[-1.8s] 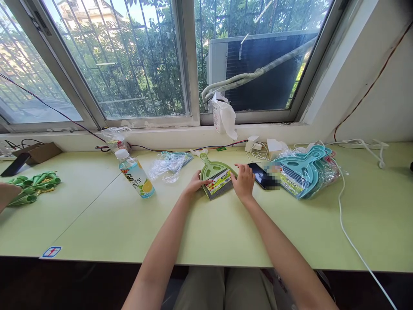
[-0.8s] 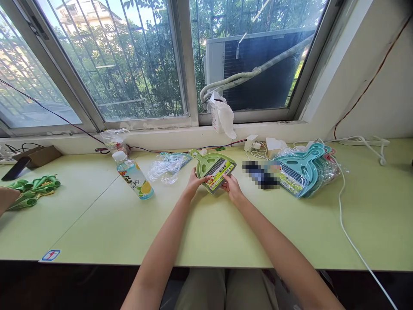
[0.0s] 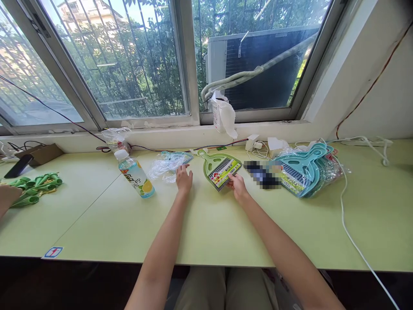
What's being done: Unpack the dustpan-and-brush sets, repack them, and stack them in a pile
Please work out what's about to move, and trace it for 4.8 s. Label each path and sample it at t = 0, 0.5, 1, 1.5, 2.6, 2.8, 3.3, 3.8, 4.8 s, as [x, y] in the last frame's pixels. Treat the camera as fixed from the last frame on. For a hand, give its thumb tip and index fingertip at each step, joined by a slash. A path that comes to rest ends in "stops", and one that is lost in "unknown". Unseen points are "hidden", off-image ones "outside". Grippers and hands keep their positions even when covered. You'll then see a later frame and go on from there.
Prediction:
green dustpan-and-brush set: [221, 170] [221, 171] [218, 177] [217, 176] [217, 169] [218, 169] [222, 165] stops
clear plastic bag: [165, 168] [172, 165] [182, 165] [187, 162] [202, 150] [207, 152] [214, 160] [224, 166] [223, 167]
left hand: [191, 170]/[191, 165] [181, 172]/[187, 174] [188, 176]/[191, 173] [193, 171]/[196, 169] [197, 165]/[200, 162] [204, 169]/[207, 169] [209, 171]/[217, 173] [223, 180]/[226, 177] [221, 177]/[219, 173]

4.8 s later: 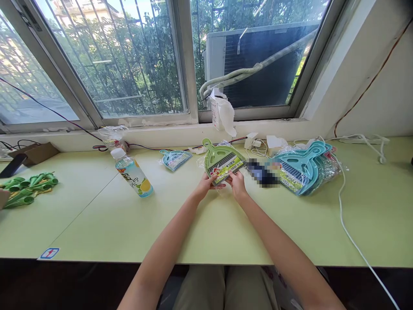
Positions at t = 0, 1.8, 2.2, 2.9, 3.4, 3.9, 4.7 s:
green dustpan-and-brush set: [223, 162] [208, 168] [211, 167] [214, 164] [217, 167] [216, 165] [216, 163]
clear plastic bag: [222, 165] [208, 169] [211, 169] [213, 166] [217, 168] [216, 166] [216, 165]
left hand: [220, 175]/[218, 172] [199, 174]/[201, 173] [204, 177]/[204, 178] [207, 179]/[207, 177] [205, 170]/[201, 162] [208, 173]/[206, 171] [205, 167]/[201, 169]
right hand: [227, 170]/[229, 169] [229, 171]/[225, 170] [231, 167]/[229, 167] [234, 168]/[232, 166] [233, 168]/[231, 164] [232, 168]/[233, 161] [228, 169]/[227, 170]

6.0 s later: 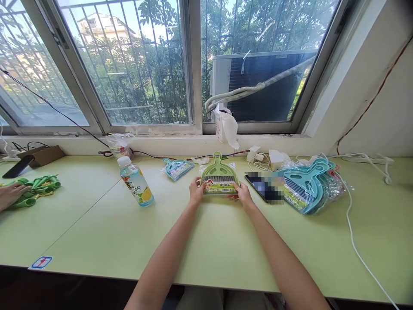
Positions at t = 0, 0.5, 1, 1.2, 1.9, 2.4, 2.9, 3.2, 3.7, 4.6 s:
green dustpan-and-brush set: [219, 178] [219, 182] [229, 169] [229, 168] [231, 170] [223, 168] stops
clear plastic bag: [219, 180] [219, 184] [229, 171] [230, 169] [232, 171] [223, 168] stops
left hand: [207, 181]/[203, 177] [203, 183]/[200, 180] [215, 173]/[211, 171] [219, 170]/[212, 169] [227, 186]/[229, 179] [225, 182]/[226, 177] stops
right hand: [233, 184]/[231, 183] [235, 181]/[237, 180] [236, 183]/[236, 177] [236, 184]/[234, 179] [233, 188]/[228, 184] [229, 181]/[225, 174] [235, 179]/[234, 173] [235, 180]/[234, 173] [230, 180]/[226, 176] [231, 180]/[227, 174]

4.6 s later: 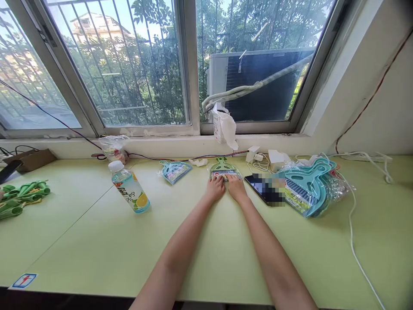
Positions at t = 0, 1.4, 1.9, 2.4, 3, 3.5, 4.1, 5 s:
teal dustpan: [175, 171] [175, 171] [179, 171] [184, 161] [210, 174] [209, 175] [216, 177] [212, 185]
teal brush with blue bristles: [176, 171] [176, 171] [179, 171] [185, 161] [209, 173] [208, 174] [215, 176] [211, 184]
colorful label card: [179, 174] [179, 174] [182, 173] [188, 165] [214, 180] [211, 181] [220, 183] [218, 191]
clear plastic bag: [176, 172] [176, 172] [180, 172] [185, 162] [211, 177] [211, 182] [217, 180] [208, 187]
left hand: [224, 185]/[225, 178] [211, 178]/[214, 170] [174, 173]/[164, 172] [179, 163]/[178, 163] [201, 183]/[201, 179] [199, 183]/[198, 177] [200, 182]/[207, 177] unknown
right hand: [231, 182]/[226, 176] [230, 195]/[224, 198] [233, 193]/[226, 194] [232, 192]/[224, 188] [223, 196]/[214, 194] [226, 185]/[225, 182] [228, 184]/[231, 181] [225, 186]/[225, 183]

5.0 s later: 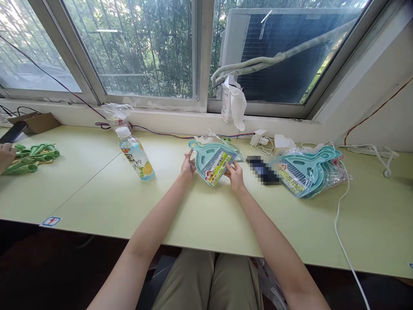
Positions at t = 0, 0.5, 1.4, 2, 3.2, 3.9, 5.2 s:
teal dustpan: [214, 162] [214, 172] [210, 178] [233, 161] [209, 159] [210, 157] [191, 174]
teal brush with blue bristles: [212, 161] [214, 172] [211, 178] [232, 160] [209, 159] [210, 158] [232, 177]
colorful label card: [219, 168] [223, 173] [221, 182] [238, 166] [231, 174] [237, 182] [248, 192]
clear plastic bag: [210, 163] [198, 174] [192, 179] [186, 164] [172, 148] stops
right hand: [226, 163]/[226, 161] [228, 164]/[227, 160] [226, 171]/[225, 154] [247, 162]/[255, 154] [229, 169]/[231, 158] [240, 163]/[238, 160] [232, 163]/[233, 168]

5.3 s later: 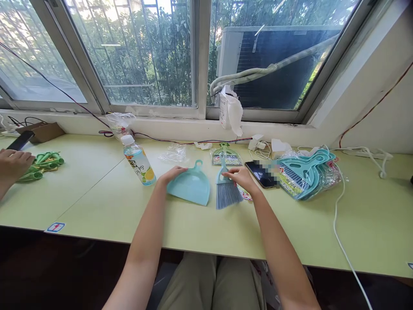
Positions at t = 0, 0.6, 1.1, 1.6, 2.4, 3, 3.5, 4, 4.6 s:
teal dustpan: [190, 185] [189, 189] [196, 191] [198, 190] [198, 190] [193, 178] [196, 180] [217, 190] [213, 196]
teal brush with blue bristles: [226, 187] [231, 191] [232, 190] [232, 190] [232, 190] [232, 190] [219, 187] [217, 188] [213, 192]
left hand: [189, 168]/[187, 171] [190, 175]/[189, 176] [196, 174]/[193, 179] [182, 160]/[186, 165] [187, 164]/[188, 167] [187, 166]/[186, 168] [196, 166]/[197, 167] [213, 173]/[211, 179] [215, 178]/[208, 181]
right hand: [223, 173]/[227, 178] [232, 181]/[234, 180] [237, 173]/[236, 175] [240, 171]/[239, 173] [240, 171]/[238, 173] [235, 181]/[236, 179] [223, 172]/[224, 172] [223, 173]/[223, 168] [214, 179]/[215, 182]

